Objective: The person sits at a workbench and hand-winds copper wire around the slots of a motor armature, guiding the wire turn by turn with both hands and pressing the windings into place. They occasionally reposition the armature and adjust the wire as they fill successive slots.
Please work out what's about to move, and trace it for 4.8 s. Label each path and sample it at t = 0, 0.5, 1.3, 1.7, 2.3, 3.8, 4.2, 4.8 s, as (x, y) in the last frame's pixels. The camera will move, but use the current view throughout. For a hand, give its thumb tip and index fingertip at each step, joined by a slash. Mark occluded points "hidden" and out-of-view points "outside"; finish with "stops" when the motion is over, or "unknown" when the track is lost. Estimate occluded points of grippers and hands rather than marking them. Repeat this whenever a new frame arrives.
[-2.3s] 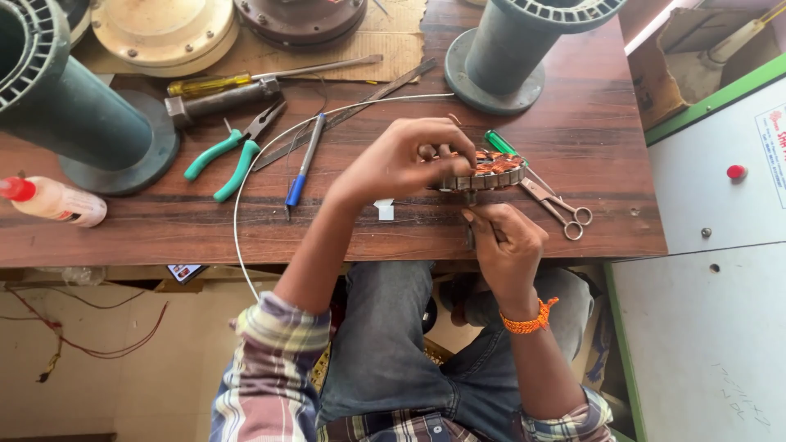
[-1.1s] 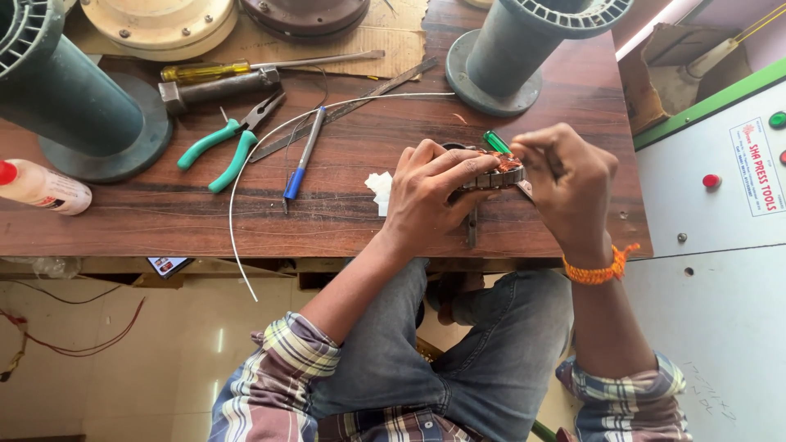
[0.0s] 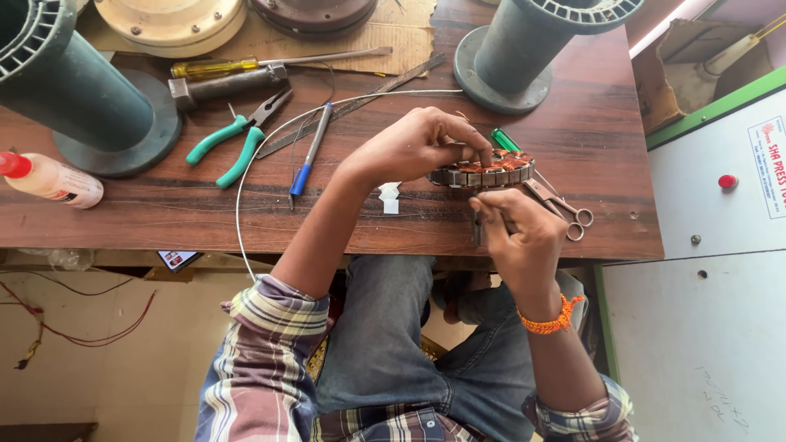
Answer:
thin copper wire strand: (475, 195) (531, 186) (496, 148) (488, 172) (483, 210) (487, 178) (477, 205) (528, 196)
left hand: (478, 158)/(491, 157) (504, 192)/(505, 155) (504, 164)/(487, 148) (480, 172)/(490, 162) (493, 186)/(497, 156) (482, 173)/(489, 163) (481, 180)/(493, 165) (494, 204)/(489, 172)
right hand: (477, 200)/(482, 197) (544, 195)/(546, 188) (505, 140)/(513, 135) (494, 174)/(503, 168) (488, 216)/(488, 212) (495, 179)/(504, 171) (485, 211)/(485, 205) (541, 195)/(542, 194)

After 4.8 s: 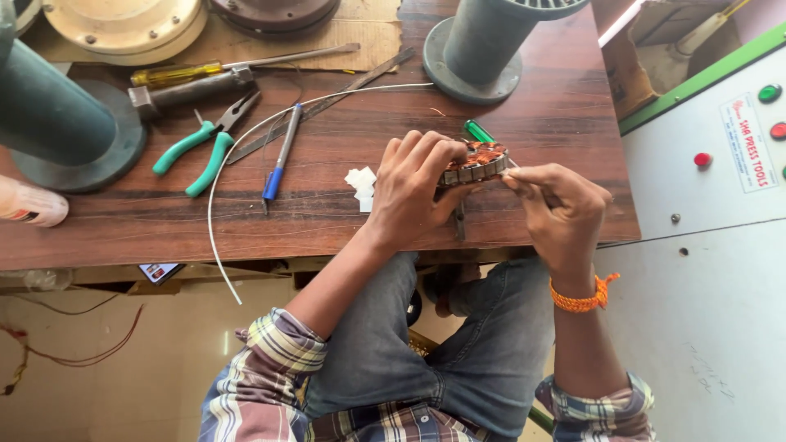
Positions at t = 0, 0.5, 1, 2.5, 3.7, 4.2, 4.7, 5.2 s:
motor armature with copper windings: (462, 163) (453, 165) (460, 161) (453, 166) (441, 167) (442, 173) (452, 172) (444, 171)
thin copper wire strand: (504, 174) (479, 144) (477, 136) (493, 175) (439, 181) (458, 210) (493, 183) (465, 153)
left hand: (471, 185)/(463, 152) (484, 190)/(456, 154) (468, 153)/(472, 144) (463, 191)/(461, 157) (444, 164)/(456, 155) (456, 198)/(452, 159) (466, 195)/(457, 165) (475, 176)/(454, 161)
right hand: (516, 173)/(517, 171) (491, 144)/(490, 140) (481, 129)/(492, 126) (504, 175)/(505, 172) (441, 189)/(447, 182) (468, 216)/(466, 214) (503, 182)/(509, 182) (473, 146)/(482, 143)

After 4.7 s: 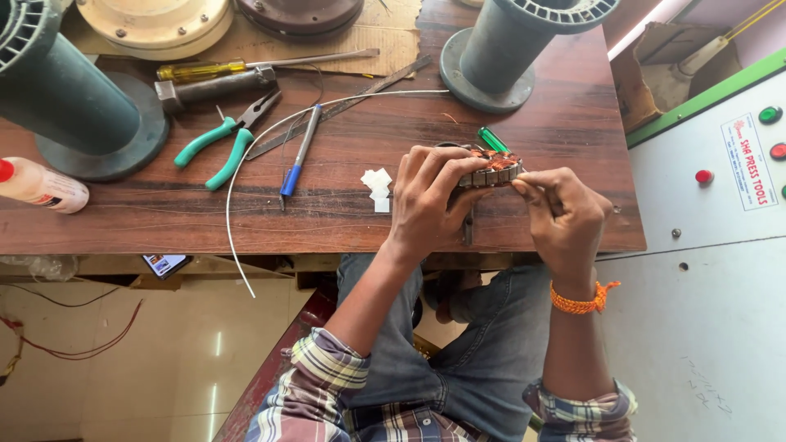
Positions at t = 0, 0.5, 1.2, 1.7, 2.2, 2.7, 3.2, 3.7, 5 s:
thin copper wire strand: (512, 179) (486, 149) (470, 179) (472, 207) (507, 197) (501, 158) (495, 138) (472, 184) (508, 154)
left hand: (486, 190)/(480, 160) (497, 171)/(477, 156) (463, 169)/(475, 160) (482, 188)/(482, 162) (484, 194)/(477, 162) (484, 195)/(478, 158) (496, 152)/(493, 130) (472, 171)/(482, 168) (497, 197)/(480, 164)
right hand: (521, 179)/(528, 179) (495, 142)/(504, 140) (471, 184)/(480, 177) (482, 211)/(477, 206) (515, 202)/(511, 194) (509, 154)/(515, 153) (498, 133)/(515, 131) (475, 190)/(484, 187) (516, 152)/(515, 149)

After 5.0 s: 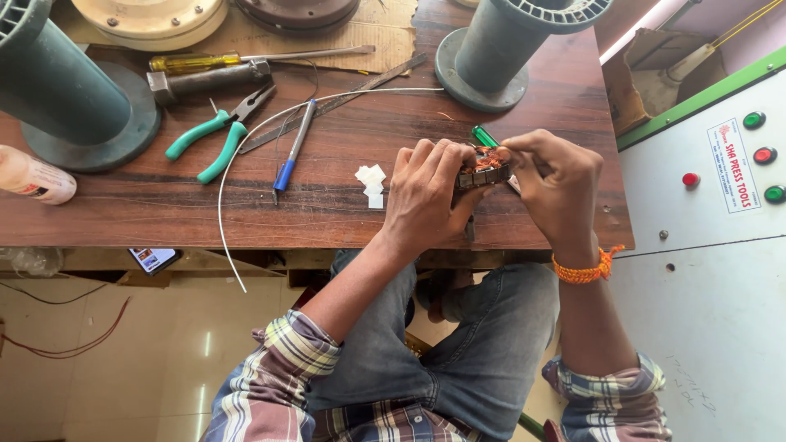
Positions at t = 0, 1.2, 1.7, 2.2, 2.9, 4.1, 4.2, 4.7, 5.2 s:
thin copper wire strand: (500, 147) (464, 183) (464, 189) (490, 198) (494, 156) (465, 173) (461, 177) (477, 201) (508, 182)
left hand: (488, 190)/(472, 157) (464, 168)/(477, 151) (458, 166)/(473, 154) (490, 190)/(488, 153) (478, 192)/(477, 157) (462, 164)/(472, 160) (461, 166)/(473, 158) (482, 194)/(468, 156) (480, 189)/(467, 164)
right hand: (508, 145)/(507, 143) (466, 185)/(477, 184) (465, 193)/(475, 190) (494, 203)/(497, 202) (503, 155)/(502, 148) (468, 176)/(473, 169) (464, 183)/(470, 177) (482, 201)/(482, 201) (516, 182)/(522, 182)

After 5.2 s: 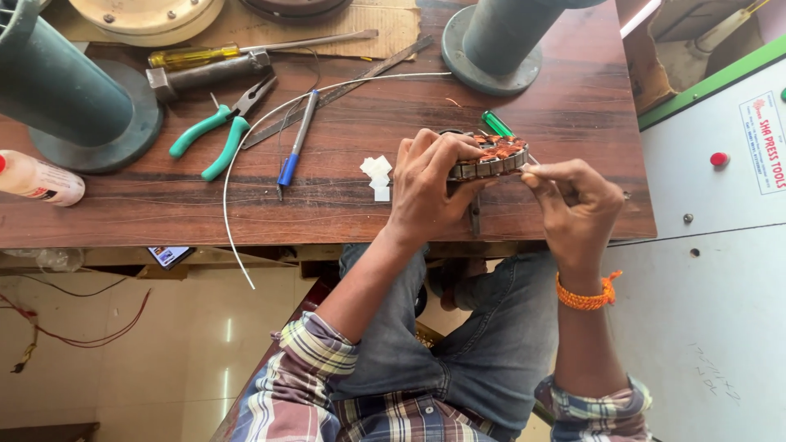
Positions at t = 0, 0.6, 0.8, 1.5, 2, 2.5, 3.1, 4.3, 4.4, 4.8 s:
thin copper wire strand: (521, 172) (496, 134) (484, 129) (479, 163) (494, 193) (526, 182) (513, 144) (488, 159) (486, 165) (478, 180)
left hand: (491, 180)/(476, 155) (491, 182)/(479, 151) (494, 181)/(476, 148) (470, 152)/(482, 143) (498, 188)/(490, 140) (501, 180)/(497, 144) (495, 180)/(493, 145) (480, 145)/(493, 139) (482, 146)/(496, 140) (478, 149)/(488, 141)
right hand: (529, 171)/(535, 171) (507, 130)/(502, 127) (496, 119)/(490, 117) (483, 163)/(490, 158) (493, 192)/(498, 196) (530, 180)/(536, 182) (520, 140)/(526, 138) (494, 164)/(496, 156) (490, 173)/(497, 167) (484, 187)/(486, 182)

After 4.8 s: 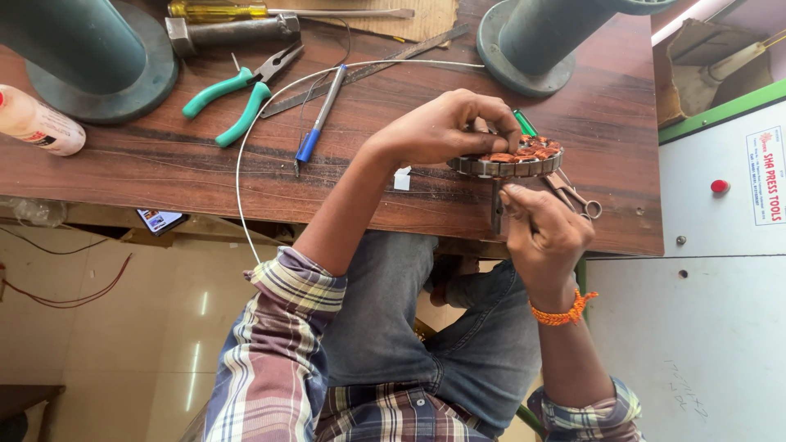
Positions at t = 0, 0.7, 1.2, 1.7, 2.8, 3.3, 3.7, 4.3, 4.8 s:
thin copper wire strand: (505, 184) (538, 192) (546, 147) (520, 128) (510, 191) (557, 180) (551, 158) (528, 135) (528, 128)
left hand: (510, 153)/(520, 146) (522, 183)/(518, 150) (521, 181)/(519, 150) (539, 176)/(507, 151) (511, 149)/(521, 135) (533, 182)/(531, 151) (522, 184)/(526, 154) (531, 184)/(530, 147) (525, 142)/(533, 109)
right hand: (509, 192)/(513, 187) (544, 191)/(545, 192) (558, 147)/(558, 142) (534, 127)/(535, 123) (514, 192)/(520, 198) (564, 179)/(572, 185) (558, 155)/(563, 159) (541, 126)/(540, 127) (540, 121)/(539, 119)

